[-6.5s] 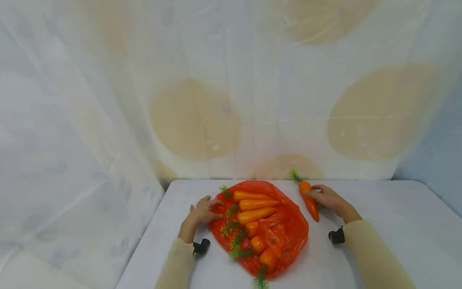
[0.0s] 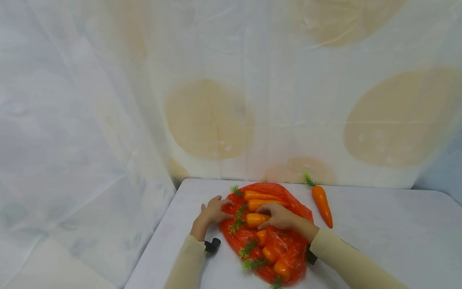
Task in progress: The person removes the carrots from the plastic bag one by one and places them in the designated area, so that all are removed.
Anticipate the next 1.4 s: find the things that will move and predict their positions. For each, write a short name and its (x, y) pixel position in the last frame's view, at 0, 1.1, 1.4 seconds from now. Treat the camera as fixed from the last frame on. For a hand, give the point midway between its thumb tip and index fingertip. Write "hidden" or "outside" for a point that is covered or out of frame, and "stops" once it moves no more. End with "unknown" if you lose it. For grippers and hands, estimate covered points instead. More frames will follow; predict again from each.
orange carrot with green leaves: (262, 220) (262, 216) (262, 210)
right hand: (257, 221) (256, 215) (255, 210)

